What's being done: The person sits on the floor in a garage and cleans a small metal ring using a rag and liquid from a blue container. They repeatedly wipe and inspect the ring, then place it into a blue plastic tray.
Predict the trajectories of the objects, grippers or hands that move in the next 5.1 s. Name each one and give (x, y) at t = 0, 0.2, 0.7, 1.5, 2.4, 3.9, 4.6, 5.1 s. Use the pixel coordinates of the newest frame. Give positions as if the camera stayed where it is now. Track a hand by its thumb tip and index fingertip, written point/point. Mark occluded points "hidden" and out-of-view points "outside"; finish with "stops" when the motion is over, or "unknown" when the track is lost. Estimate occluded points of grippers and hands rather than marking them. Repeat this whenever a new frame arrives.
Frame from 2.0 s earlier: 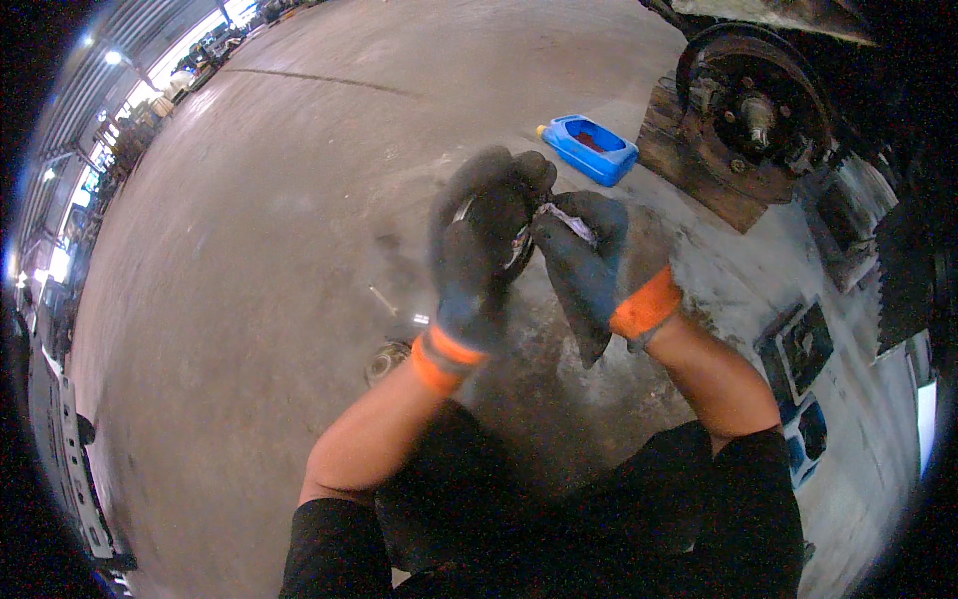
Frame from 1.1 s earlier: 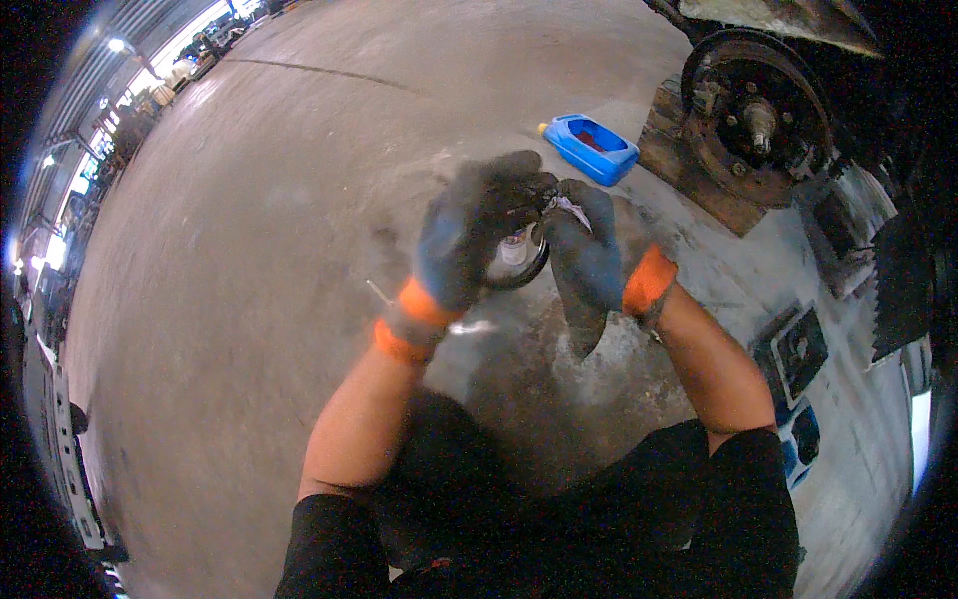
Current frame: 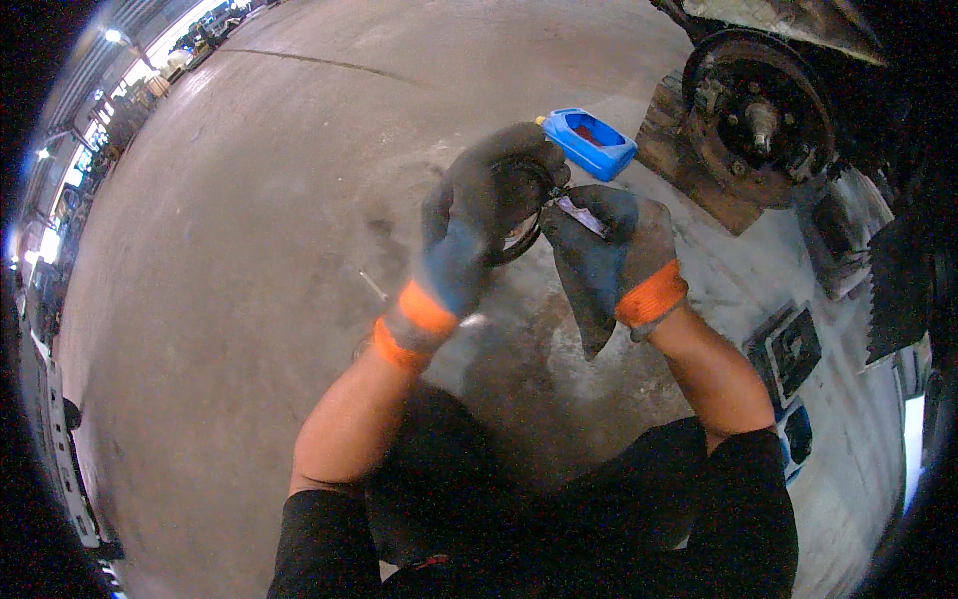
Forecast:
dark metal ring: (507, 213) (512, 217) (514, 238) (516, 217) (509, 248) (516, 234) (509, 238) (531, 244)
dirty purple-grey rag: (582, 273) (588, 273) (593, 278) (582, 277) (594, 299) (600, 291) (647, 243) (824, 386)
left hand: (471, 188)/(535, 141) (484, 177)/(544, 148) (495, 174)/(543, 167) (462, 175)/(514, 138) (458, 164)/(538, 197) (503, 173)/(546, 183) (493, 179)/(535, 197) (529, 196)/(552, 214)
right hand: (558, 227)/(573, 209) (564, 227)/(580, 209) (558, 224)/(568, 203) (560, 218)/(580, 187) (558, 245)/(554, 220) (568, 232)/(579, 194) (644, 206)/(661, 184) (850, 360)/(856, 357)

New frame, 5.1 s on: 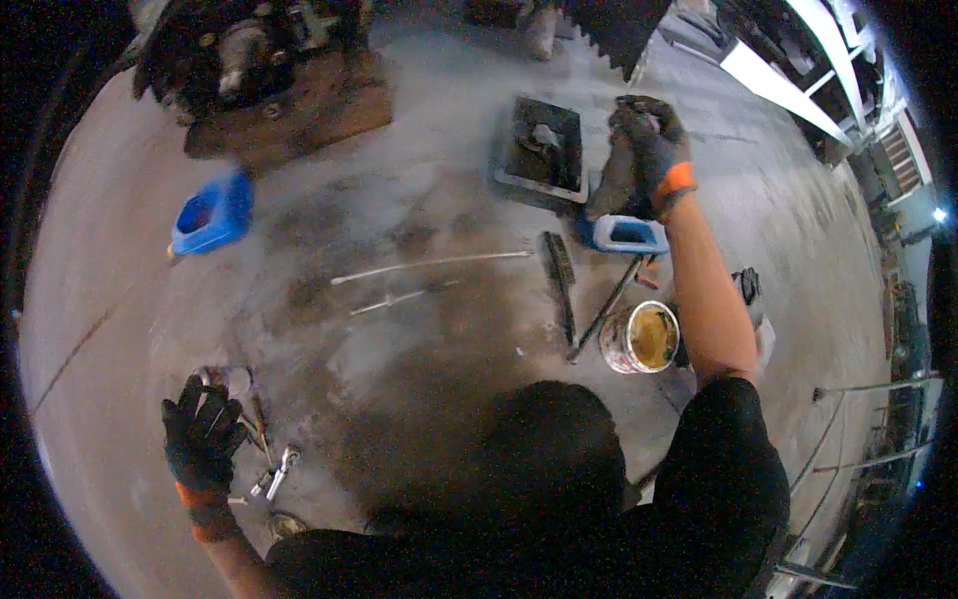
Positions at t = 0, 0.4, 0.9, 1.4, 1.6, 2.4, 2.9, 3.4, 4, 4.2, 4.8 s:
dark metal ring: (217, 422) (240, 389) (236, 381) (204, 382) (192, 398) (210, 418) (200, 408) (188, 446) (201, 449) (198, 448) (216, 432)
dirty purple-grey rag: (618, 168) (653, 199) (638, 229) (641, 241) (619, 228) (361, 271) (210, 304) (255, 307) (249, 384) (253, 367) (278, 363)
left hand: (174, 402)/(202, 379) (215, 376)/(234, 359) (203, 367)/(230, 344) (185, 402)/(181, 348) (173, 415)/(168, 357) (175, 410)/(211, 365) (225, 407)/(196, 369) (131, 457)/(169, 377) (141, 441)/(181, 374) (138, 441)/(178, 372) (157, 419)/(212, 357)
right hand: (622, 114)/(627, 103) (659, 175)/(662, 175) (646, 206)/(646, 191) (640, 213)/(648, 207) (616, 217)/(626, 213) (361, 270)/(347, 252) (228, 318)/(229, 318) (261, 280)/(247, 268) (227, 370)/(210, 327) (224, 346)/(219, 319) (237, 334)/(226, 300)

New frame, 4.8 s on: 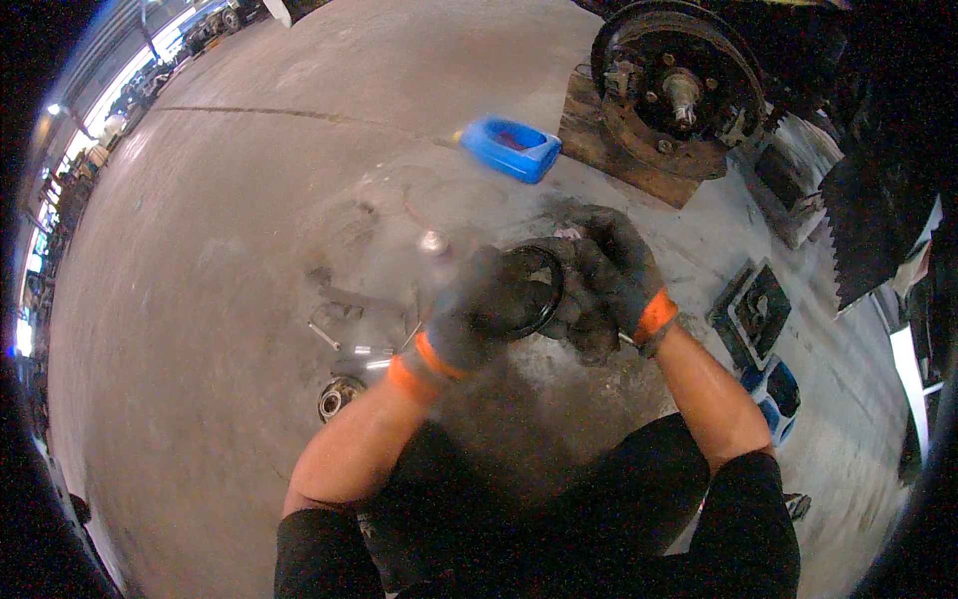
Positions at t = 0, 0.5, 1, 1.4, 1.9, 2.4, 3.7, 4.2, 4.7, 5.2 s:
dark metal ring: (518, 292) (491, 274) (499, 274) (516, 302) (511, 299) (486, 291) (514, 329) (509, 340) (515, 348) (507, 356)
dirty purple-grey rag: (584, 297) (586, 302) (577, 321) (576, 326) (555, 301) (577, 330) (573, 338) (572, 331) (575, 336) (583, 345)
left hand: (492, 234)/(562, 248) (426, 227)/(533, 227) (449, 248)/(494, 195) (513, 287)/(494, 226) (516, 268)/(526, 221) (440, 286)/(476, 212) (519, 294)/(534, 260) (501, 312)/(527, 269) (528, 269)/(573, 253) (496, 295)/(518, 281)
right hand: (581, 253)/(582, 224) (574, 277)/(570, 252) (559, 283)/(560, 291) (562, 291)/(570, 285) (551, 312)/(548, 280) (560, 288)/(556, 283) (563, 294)/(569, 284) (555, 310)/(562, 287) (558, 314)/(562, 287) (565, 329)/(564, 304)

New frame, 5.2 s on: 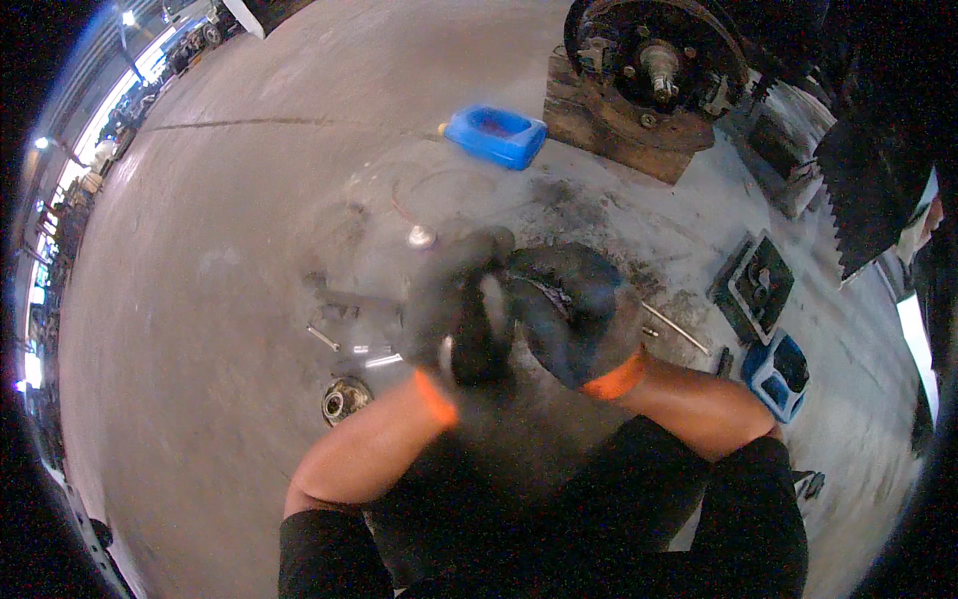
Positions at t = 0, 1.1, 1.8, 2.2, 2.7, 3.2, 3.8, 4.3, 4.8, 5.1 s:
dark metal ring: (477, 326) (485, 324) (528, 298) (520, 286) (507, 285) (485, 286) (501, 303) (480, 311) (457, 301) (460, 304)
dirty purple-grey rag: (543, 304) (551, 299) (571, 279) (571, 293) (569, 314) (555, 318) (557, 325) (545, 316) (524, 317) (543, 303)
left hand: (461, 265)/(484, 250) (480, 270)/(496, 250) (528, 275)/(538, 222) (521, 281)/(533, 248) (493, 275)/(514, 216) (436, 255)/(497, 215) (506, 291)/(537, 242) (475, 284)/(509, 243) (448, 284)/(457, 227) (446, 300)/(433, 237)
right hand: (524, 289)/(520, 263) (529, 289)/(529, 263) (570, 278)/(566, 248) (559, 270)/(548, 244) (546, 262)/(539, 256) (540, 261)/(539, 243) (544, 269)/(529, 275) (529, 269)/(527, 249) (509, 275)/(512, 252) (515, 270)/(518, 247)

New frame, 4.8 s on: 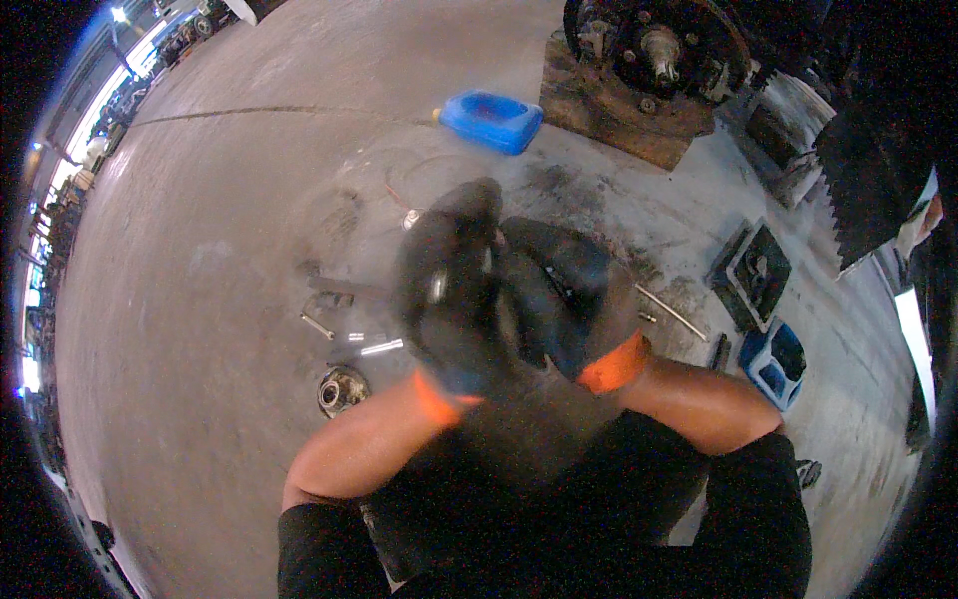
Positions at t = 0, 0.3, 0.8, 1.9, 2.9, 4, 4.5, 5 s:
dark metal ring: (465, 292) (470, 295) (498, 278) (494, 276) (492, 274) (497, 270) (471, 273) (470, 265)
dirty purple-grey rag: (531, 307) (551, 292) (557, 269) (574, 309) (566, 317) (571, 310) (534, 309) (547, 314)
left hand: (455, 273)/(465, 213) (454, 291)/(440, 223) (490, 246)/(489, 189) (405, 209)/(472, 183) (467, 239)/(486, 185) (490, 251)/(496, 186) (436, 225)/(474, 187) (453, 230)/(477, 173)
right hand: (515, 263)/(518, 239) (522, 258)/(524, 234) (543, 248)/(544, 226) (535, 246)/(538, 248) (549, 244)/(551, 236) (547, 250)/(541, 232) (528, 265)/(524, 244) (533, 246)/(536, 235)

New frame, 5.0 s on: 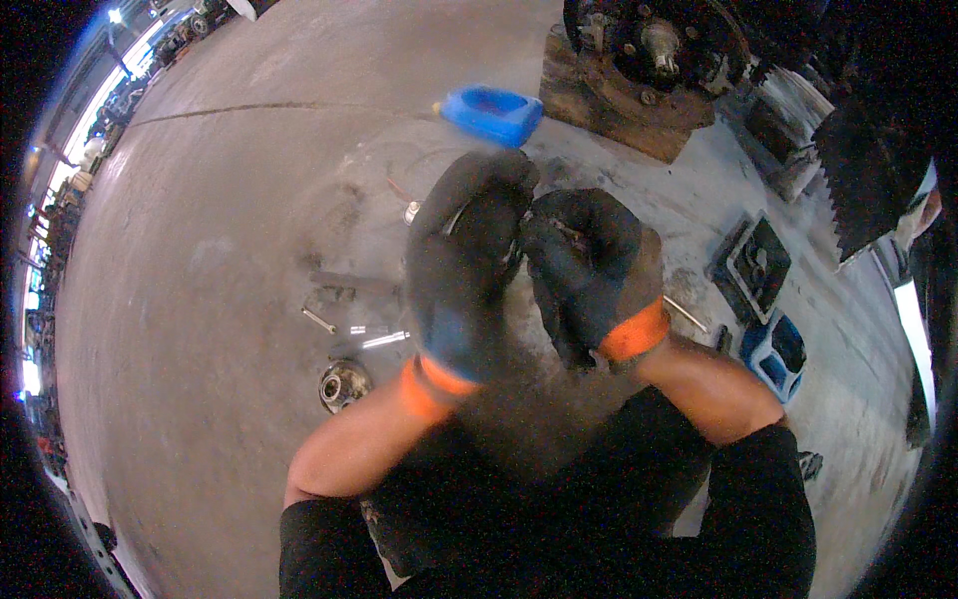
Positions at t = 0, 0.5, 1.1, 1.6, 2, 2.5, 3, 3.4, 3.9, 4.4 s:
dark metal ring: (484, 247) (521, 257) (497, 246) (499, 244) (494, 249) (490, 273) (510, 255) (527, 251) (497, 245) (485, 246)
dirty purple-grey rag: (558, 299) (574, 234) (573, 290) (568, 280) (570, 285) (552, 281) (573, 266) (574, 242) (574, 297) (559, 304)
left hand: (468, 211)/(490, 155) (517, 215)/(537, 179) (476, 185)/(514, 203) (438, 208)/(492, 170) (501, 220)/(534, 178) (487, 241)/(514, 183) (507, 220)/(499, 162) (513, 203)/(544, 187) (454, 191)/(478, 157) (469, 221)/(468, 166)
right hand: (544, 230)/(546, 221) (561, 222)/(569, 196) (555, 230)/(563, 177) (555, 207)/(564, 177) (557, 222)/(562, 189) (538, 241)/(526, 223) (554, 221)/(551, 198) (565, 230)/(561, 203) (544, 235)/(539, 231) (535, 241)/(551, 183)

